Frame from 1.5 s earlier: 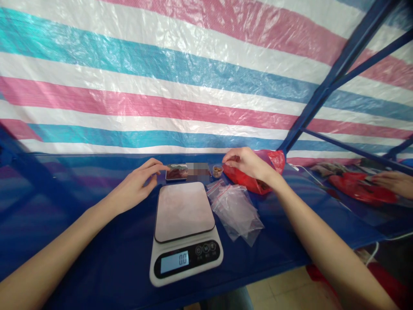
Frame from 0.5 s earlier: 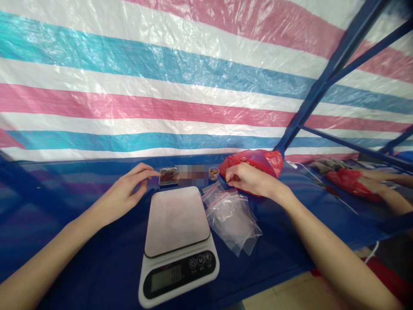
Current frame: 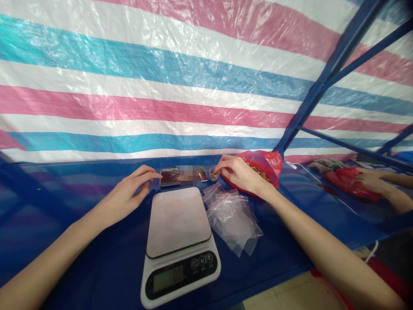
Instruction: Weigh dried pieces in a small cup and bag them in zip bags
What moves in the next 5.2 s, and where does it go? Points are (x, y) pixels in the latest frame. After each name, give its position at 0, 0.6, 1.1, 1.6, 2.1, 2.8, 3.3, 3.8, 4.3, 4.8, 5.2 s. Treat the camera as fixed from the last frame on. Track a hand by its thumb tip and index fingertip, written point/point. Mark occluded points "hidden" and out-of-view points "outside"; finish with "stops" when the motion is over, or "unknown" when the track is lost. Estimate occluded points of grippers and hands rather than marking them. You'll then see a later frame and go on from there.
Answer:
small clear plastic cup: (214, 175) (214, 175) (214, 175) (214, 175) (214, 175) (214, 175) (214, 175) (215, 173) (185, 205) (183, 211) (183, 211)
left hand: (151, 183)/(164, 179) (152, 184)/(163, 180) (152, 184)/(163, 181) (151, 184)/(163, 181) (150, 184)/(162, 180) (146, 184)/(160, 179) (147, 184)/(160, 179) (146, 183)/(160, 179) (145, 184)/(160, 179) (142, 184)/(157, 178) (140, 186)/(156, 178)
right hand: (223, 168)/(214, 173) (214, 172)/(213, 174) (214, 166)/(214, 169) (224, 165)/(214, 167) (216, 171)/(210, 159) (233, 261)/(209, 261) (228, 245)/(208, 252) (213, 178)/(208, 152) (182, 213)/(166, 174) (247, 155)/(246, 158) (249, 168)/(240, 166)

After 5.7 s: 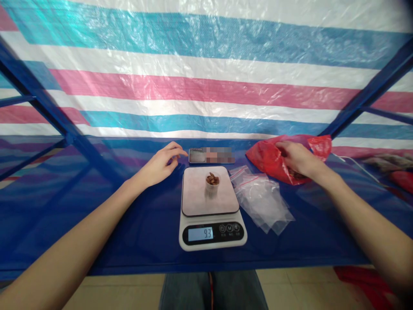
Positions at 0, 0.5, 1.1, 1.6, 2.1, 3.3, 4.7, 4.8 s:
left hand: (177, 160)/(189, 158) (177, 159)/(189, 157) (178, 159)/(190, 157) (177, 159)/(190, 158) (177, 159)/(190, 158) (176, 159)/(189, 158) (218, 171)/(220, 174) (216, 168)/(218, 171)
right hand: (281, 156)/(270, 154) (279, 145)/(275, 146) (224, 166)/(224, 166) (206, 177)/(204, 176) (204, 176)/(203, 178) (211, 172)/(208, 177) (243, 153)/(237, 154) (244, 151)/(238, 152)

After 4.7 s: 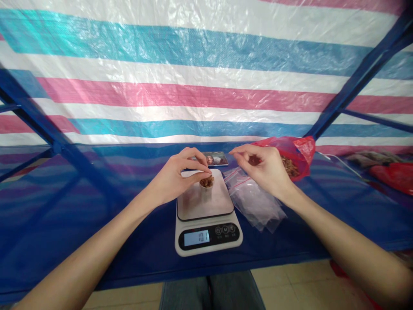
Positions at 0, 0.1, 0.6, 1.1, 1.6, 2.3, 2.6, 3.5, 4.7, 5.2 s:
small clear plastic cup: (206, 186) (206, 186) (206, 186) (206, 186) (206, 186) (206, 186) (206, 186) (208, 180) (185, 152) (175, 149)
small clear zip bag: hidden hidden (242, 184) (229, 156) hidden hidden hidden (186, 162) (180, 157) (175, 155)
left hand: (212, 174)/(213, 176) (209, 170)/(212, 173) (195, 157)/(196, 162) (206, 153)/(208, 133) (181, 142)/(193, 125) (183, 156)/(191, 154) (178, 152)/(182, 150) (190, 157)/(193, 158) (185, 157)/(178, 157) (179, 155)/(178, 154)
right hand: (235, 155)/(229, 156) (236, 153)/(230, 155) (242, 188)/(242, 186) (235, 138)/(235, 146) (187, 155)/(178, 156) (189, 173)/(183, 173) (217, 142)/(208, 145) (205, 195)/(202, 179) (183, 160)/(181, 157) (189, 149)/(179, 152)

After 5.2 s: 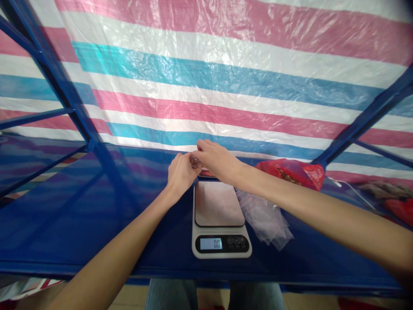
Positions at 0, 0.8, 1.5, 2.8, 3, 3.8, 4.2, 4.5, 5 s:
small clear plastic cup: (197, 161) (281, 175) (318, 210) stops
small clear zip bag: (194, 165) (196, 166) (217, 158) (231, 177) (229, 176) (230, 181) (232, 184) (228, 180) (189, 152)
left hand: (197, 166)/(196, 165) (203, 147)/(204, 149) (229, 138)/(230, 135) (222, 163)/(222, 173) (225, 162)/(224, 173) (233, 166)/(228, 172) (237, 171)/(230, 177) (226, 162)/(225, 167) (186, 131)/(186, 145)
right hand: (208, 162)/(199, 163) (278, 181)/(282, 183) (249, 161)/(246, 151) (236, 163)/(235, 172) (236, 163)/(236, 173) (231, 167)/(227, 173) (232, 168)/(232, 179) (237, 163)/(233, 173) (268, 144)/(253, 152)

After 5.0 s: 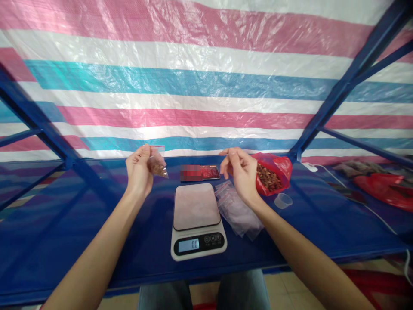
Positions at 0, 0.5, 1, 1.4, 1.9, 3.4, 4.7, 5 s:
small clear plastic cup: (283, 201) (283, 201) (277, 205) (254, 195) (237, 183) stops
small clear zip bag: (157, 163) (137, 195) (143, 199) stops
left hand: (154, 143)/(158, 155) (145, 176)/(143, 185) (147, 159)/(151, 154) (147, 165)/(151, 161) (148, 166)/(153, 161) (156, 169)/(162, 167) stops
right hand: (229, 148)/(219, 155) (315, 168)/(309, 173) (270, 206)/(275, 191) (254, 201)/(255, 189) (264, 174)/(262, 175) (237, 177)/(238, 177) stops

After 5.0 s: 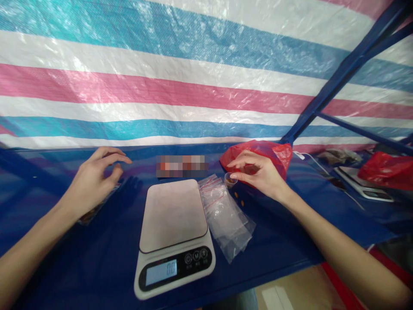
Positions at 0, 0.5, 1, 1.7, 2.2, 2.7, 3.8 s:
right hand: (229, 174)/(230, 168) (243, 210)/(236, 199) (235, 199)/(238, 199) (254, 152)/(252, 153) (253, 167)/(247, 157) (255, 162)/(250, 163) (230, 176)/(228, 177)

